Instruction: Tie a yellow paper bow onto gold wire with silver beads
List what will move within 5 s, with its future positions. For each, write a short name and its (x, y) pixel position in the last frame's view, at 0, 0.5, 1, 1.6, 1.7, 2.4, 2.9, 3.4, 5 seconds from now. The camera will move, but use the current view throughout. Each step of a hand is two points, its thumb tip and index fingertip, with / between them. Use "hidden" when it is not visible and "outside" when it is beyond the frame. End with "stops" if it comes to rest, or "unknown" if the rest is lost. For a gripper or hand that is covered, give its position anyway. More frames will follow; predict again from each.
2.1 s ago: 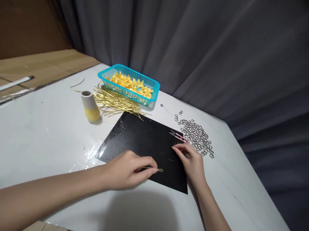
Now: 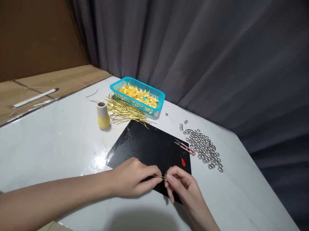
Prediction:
short gold wire piece: (163, 178) (163, 177) (164, 178) (164, 178) (163, 176) (167, 141) stops
left hand: (158, 178)/(159, 181) (158, 178)/(158, 180) (158, 178)/(159, 180) (158, 180)/(160, 180) (159, 180)/(161, 177) (110, 98)/(108, 93) (107, 117)/(110, 104) (104, 116)/(109, 104) (146, 203)/(153, 184)
right hand: (166, 174)/(166, 184) (168, 174)/(168, 184) (170, 172)/(170, 184) (170, 173)/(170, 184) (170, 171)/(171, 182) (178, 116)/(180, 116) (124, 127)/(122, 128) (148, 126)/(147, 129) unknown

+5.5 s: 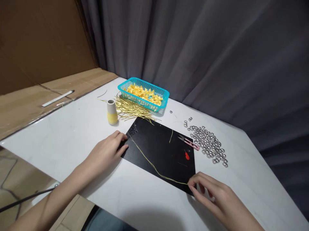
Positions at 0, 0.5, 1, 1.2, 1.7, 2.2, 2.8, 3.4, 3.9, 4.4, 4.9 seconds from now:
long gold thread: (155, 170) (153, 165) (142, 165) (142, 165) (140, 165) (140, 165) (139, 165) (139, 165) (138, 165) (136, 170) (137, 177)
left hand: (128, 143)/(126, 142) (183, 201)/(181, 174) (180, 185)/(174, 198) (176, 183)/(170, 194) (169, 181)/(165, 192) (169, 181)/(163, 192) (167, 184)/(163, 194) (167, 185)/(162, 199) (166, 185)/(159, 197) (167, 193)/(159, 207) (170, 200)/(164, 212)
right hand: (193, 187)/(192, 191) (193, 194)/(190, 197) (196, 191)/(192, 191) (190, 194)/(188, 187) (183, 191)/(182, 196) (177, 188)/(175, 194) (178, 188)/(173, 195) (177, 189)/(171, 197) (176, 194)/(169, 189) (174, 198)/(172, 214) (174, 198)/(178, 222)

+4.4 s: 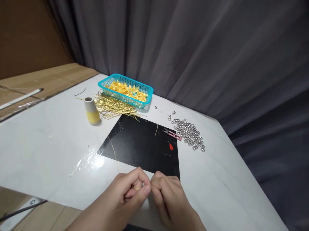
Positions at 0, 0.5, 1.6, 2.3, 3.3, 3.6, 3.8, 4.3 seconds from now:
long gold thread: (118, 167) (119, 173) (113, 168) (115, 174) (105, 155) (103, 160) (106, 165) (111, 166)
thin sewing needle: hidden hidden hidden hidden hidden (119, 138) (126, 158) (134, 156)
left hand: (149, 182)/(143, 197) (150, 188)/(146, 200) (148, 181)/(142, 196) (144, 194)/(142, 203) (111, 152)/(112, 156) (114, 154)/(112, 159) (117, 156)/(117, 166) (125, 156)/(124, 166)
right hand: (155, 185)/(154, 200) (154, 186)/(158, 206) (153, 191)/(146, 198) (151, 191)/(152, 207) (123, 127)/(122, 128) (121, 140)/(122, 141) (126, 153)/(129, 159) (133, 158)/(130, 161)

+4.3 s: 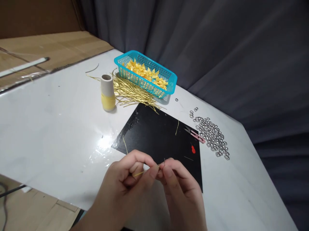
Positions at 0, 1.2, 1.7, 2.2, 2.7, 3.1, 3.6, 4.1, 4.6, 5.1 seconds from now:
thin sewing needle: (165, 163) (158, 163) (158, 163) (157, 163) (156, 164) (158, 163) (157, 163) (156, 165) stops
left hand: (156, 164)/(152, 176) (153, 160)/(150, 169) (153, 159)/(150, 170) (152, 159)/(149, 171) (151, 159)/(149, 171) (151, 158)/(147, 170) (152, 159)/(148, 171) stops
right hand: (163, 167)/(158, 170) (157, 164)/(155, 169) (156, 165)/(154, 169) (156, 165)/(152, 170) (155, 166)/(153, 170) (157, 164)/(153, 170) (156, 165)/(153, 170) (155, 168)/(152, 172) stops

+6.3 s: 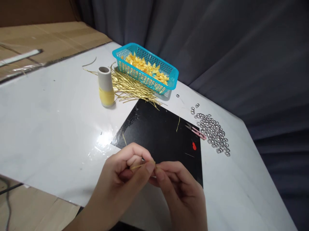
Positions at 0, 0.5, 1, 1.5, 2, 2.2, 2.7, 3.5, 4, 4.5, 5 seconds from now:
thin sewing needle: (155, 166) (155, 166) (156, 166) (155, 166) (156, 166) (156, 166) (156, 166) (157, 166) (157, 167) (157, 167) (165, 161)
left hand: (154, 158)/(149, 170) (154, 159)/(149, 171) (154, 158)/(149, 170) (154, 158)/(149, 170) (154, 158)/(149, 170) (153, 157)/(150, 171) (154, 159)/(148, 174) (154, 159)/(149, 173) (155, 159)/(154, 171) (154, 162)/(153, 175) (153, 160)/(150, 174)

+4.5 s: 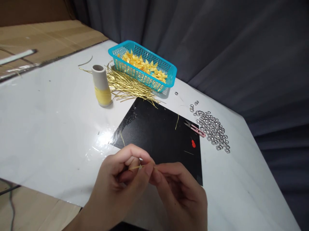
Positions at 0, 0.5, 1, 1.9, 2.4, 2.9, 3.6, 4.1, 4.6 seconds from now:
thin sewing needle: (154, 166) (163, 160) (171, 154) hidden hidden hidden hidden hidden hidden
left hand: (151, 161)/(150, 174) (150, 159)/(147, 173) (132, 150)/(138, 154) (105, 146)/(121, 131) (102, 139)/(108, 133) (109, 132)/(117, 130) (100, 135)/(104, 138) unknown
right hand: (151, 171)/(151, 173) (150, 172)/(149, 174) (170, 157)/(167, 160) (131, 136)/(125, 137) (113, 129)/(117, 132) (101, 127)/(115, 129) (118, 116)/(126, 120) (135, 107)/(135, 110) unknown

